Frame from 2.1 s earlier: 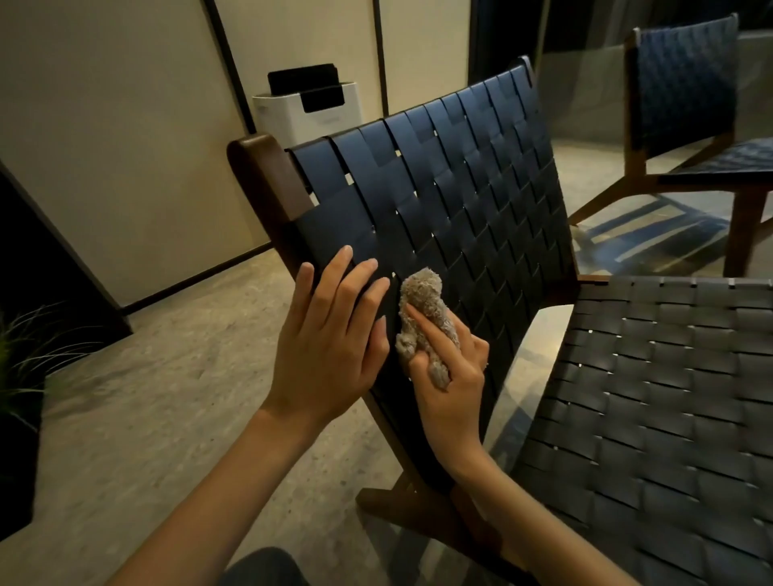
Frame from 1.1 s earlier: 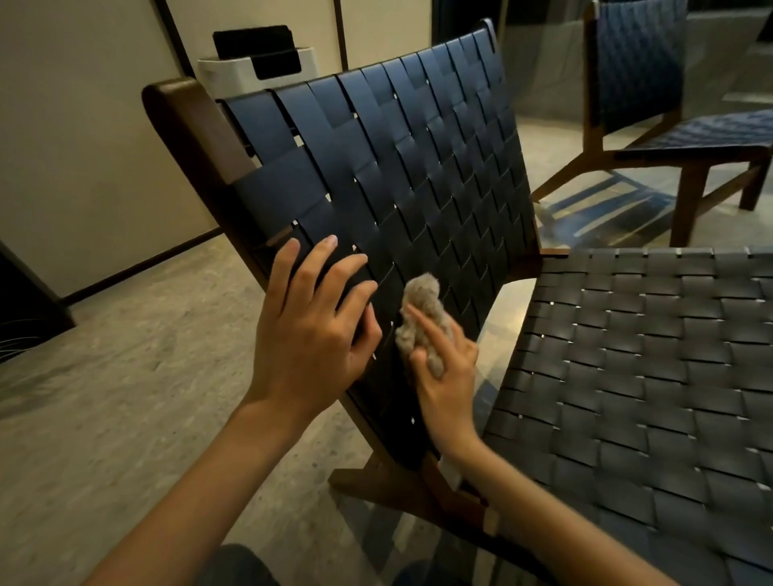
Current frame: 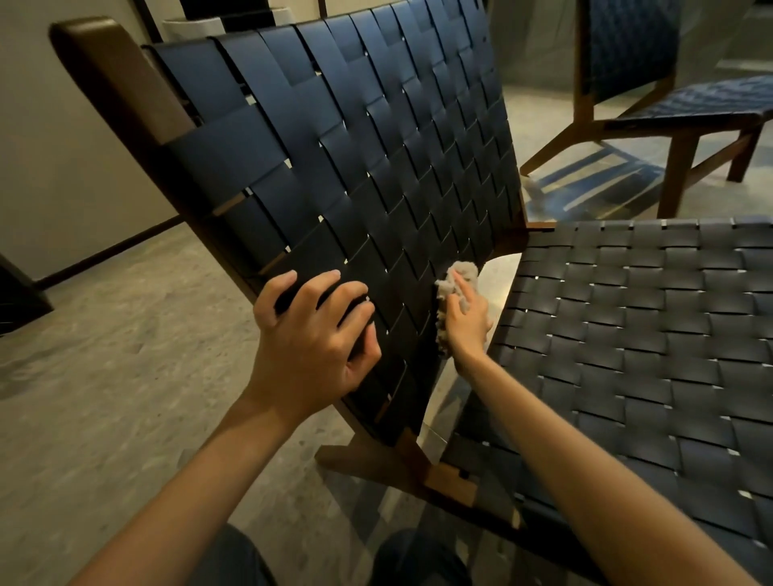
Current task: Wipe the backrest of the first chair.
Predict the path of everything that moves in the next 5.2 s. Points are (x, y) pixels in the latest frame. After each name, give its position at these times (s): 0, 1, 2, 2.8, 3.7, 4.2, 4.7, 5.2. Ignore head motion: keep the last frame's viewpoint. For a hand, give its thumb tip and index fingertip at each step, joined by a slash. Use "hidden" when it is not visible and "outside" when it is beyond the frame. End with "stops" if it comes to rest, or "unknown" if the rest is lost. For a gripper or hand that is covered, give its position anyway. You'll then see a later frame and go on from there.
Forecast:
grey fluffy cleaning cloth: (457, 290) (435, 449) (454, 468) (465, 473) outside outside outside outside
left hand: (366, 311)/(355, 300) (380, 395)/(389, 356) (377, 387)/(388, 360) (393, 427)/(407, 404) outside outside outside (710, 455)/(741, 446)
right hand: (453, 291)/(453, 268) (424, 501)/(423, 436) (430, 521)/(424, 471) (445, 511)/(449, 452) outside outside outside outside

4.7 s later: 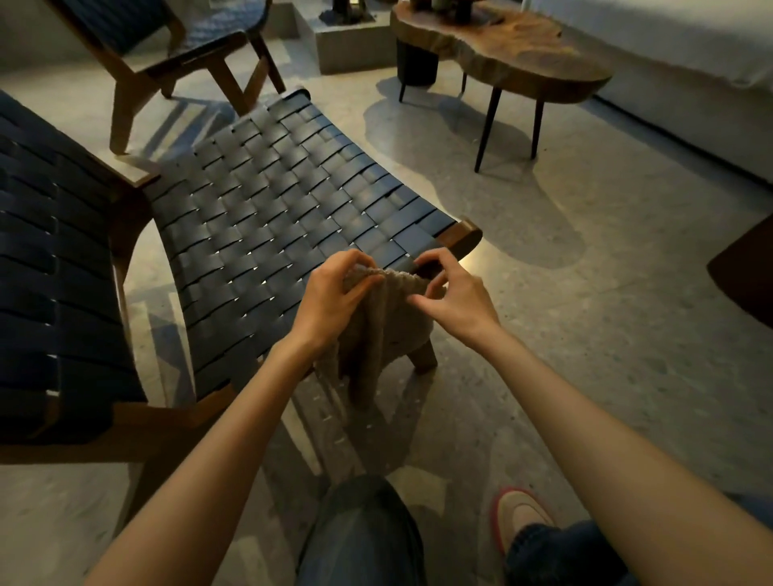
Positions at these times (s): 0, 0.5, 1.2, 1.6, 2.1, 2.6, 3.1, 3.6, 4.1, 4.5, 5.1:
grey fluffy cleaning cloth: (380, 324) (367, 264) (359, 275) (354, 292) (384, 300) (445, 301) (483, 234) (430, 242) (468, 252) (382, 302) (366, 308)
left hand: (378, 276)/(376, 268) (291, 224)/(296, 207) (327, 341)/(329, 316) (338, 326)/(328, 300) (348, 327)/(347, 310) (424, 312)/(417, 282) (366, 307)/(369, 264) (331, 338)/(326, 292) (329, 340)/(321, 293) (322, 349)/(317, 302) (261, 392)/(264, 344)
right hand: (407, 296)/(413, 263) (402, 174)/(395, 165) (422, 265)/(424, 259) (374, 280)/(355, 249) (416, 292)/(413, 278) (458, 272)/(469, 277) (477, 236)/(505, 210) (429, 259)/(433, 229) (470, 233)/(496, 230) (369, 326)/(377, 285) (357, 335)/(369, 291)

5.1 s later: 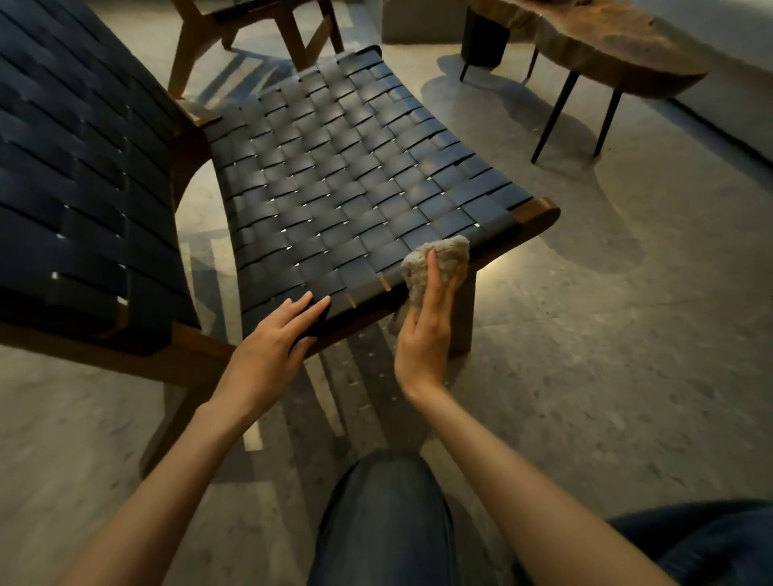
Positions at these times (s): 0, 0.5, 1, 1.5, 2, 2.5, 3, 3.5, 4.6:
grey fluffy cleaning cloth: (430, 271) (396, 291) (307, 333) (300, 371) (444, 353) (461, 299) (453, 300) (453, 339) (447, 315)
left hand: (311, 339)/(321, 290) (269, 370)/(280, 331) (200, 420)/(190, 375) (286, 397)/(282, 360) (417, 359)/(414, 353) (434, 312)/(419, 309) (445, 306)/(436, 288) (451, 346)/(443, 340) (434, 320)/(421, 317)
right hand: (415, 297)/(437, 253) (395, 327)/(402, 282) (299, 369)/(313, 312) (309, 392)/(317, 362) (464, 331)/(462, 332) (495, 282)/(493, 273) (470, 299)/(474, 269) (472, 342)/(467, 314) (452, 302)/(467, 283)

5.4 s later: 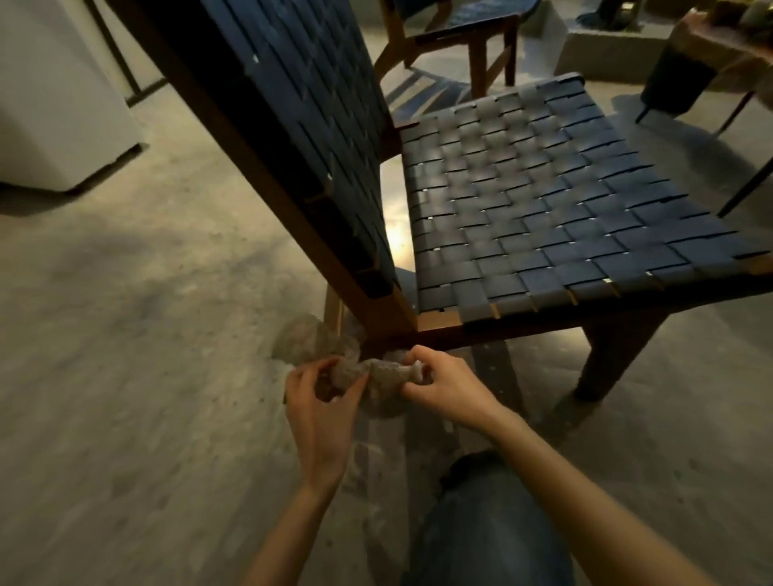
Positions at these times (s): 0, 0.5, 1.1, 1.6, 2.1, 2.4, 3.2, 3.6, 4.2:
grey fluffy cleaning cloth: (368, 375) (384, 350) (333, 359) (305, 397) (343, 377) (384, 357) (357, 293) (293, 200) outside
left hand: (365, 375)/(343, 357) (372, 341)/(365, 326) (331, 367)/(333, 341) (296, 394)/(296, 374) (333, 373)/(320, 343) (373, 337)/(359, 316) (339, 290)/(317, 272) (263, 199)/(236, 172) outside
right hand: (393, 384)/(393, 371) (398, 363)/(432, 355) (348, 386)/(347, 376) (318, 411)/(318, 386) (360, 386)/(360, 369) (403, 376)/(405, 368) (389, 303)/(401, 266) (339, 204)/(343, 162) outside

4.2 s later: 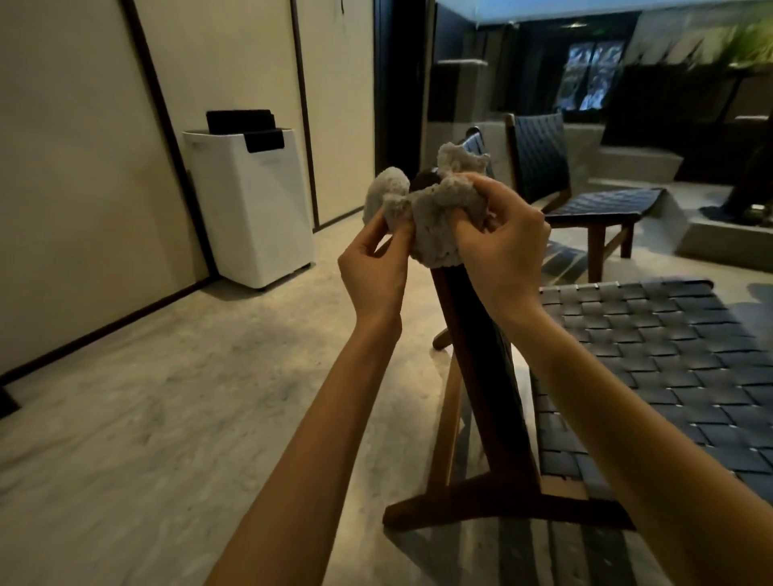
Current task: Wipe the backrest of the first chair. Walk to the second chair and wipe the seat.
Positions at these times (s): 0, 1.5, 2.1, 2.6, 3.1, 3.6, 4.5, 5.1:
grey fluffy cleaning cloth: (429, 217) (515, 486) (593, 410) (708, 59) outside (350, 30) (444, 92) (467, 104)
left hand: (407, 215)/(389, 203) (492, 478)/(481, 470) (564, 436)/(542, 428) (673, 73)/(619, 89) outside (344, 20)/(335, 31) (453, 81)/(449, 88) (473, 99)/(475, 106)
right hand: (451, 199)/(461, 173) (534, 482)/(535, 469) (635, 409)/(636, 391) outside outside (367, 22)/(389, 35) (460, 85)/(453, 99) (471, 100)/(477, 103)

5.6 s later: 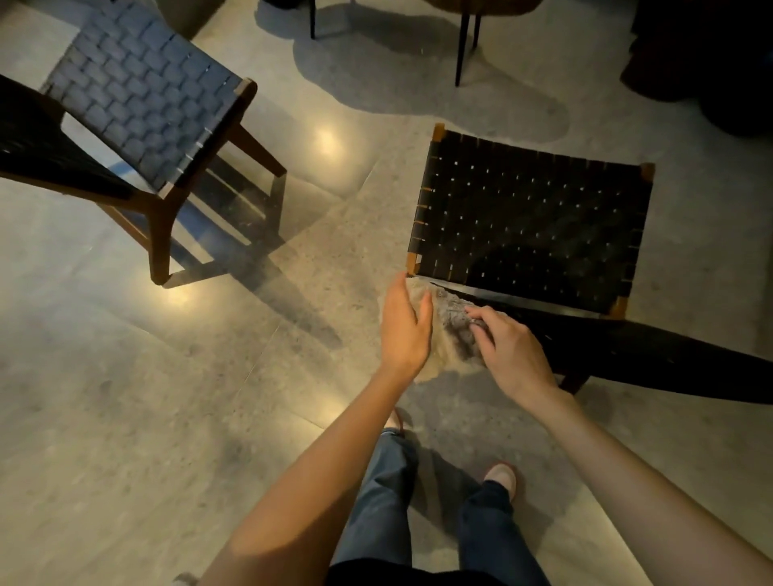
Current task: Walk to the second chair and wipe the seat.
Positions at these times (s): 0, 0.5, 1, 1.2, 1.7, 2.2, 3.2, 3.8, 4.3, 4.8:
grey fluffy cleaning cloth: (447, 329) (447, 323) (466, 329) (491, 336) (665, 377) outside outside outside outside (721, 434)
left hand: (428, 290)/(420, 270) (425, 296)/(410, 273) (467, 335)/(433, 288) (503, 348)/(467, 296) (689, 394)/(651, 340) outside outside outside outside (705, 440)/(696, 434)
right hand: (472, 321)/(466, 306) (475, 320)/(467, 305) (509, 339)/(493, 323) (550, 354)/(533, 338) (742, 403)/(726, 383) outside outside outside outside (752, 440)/(744, 425)

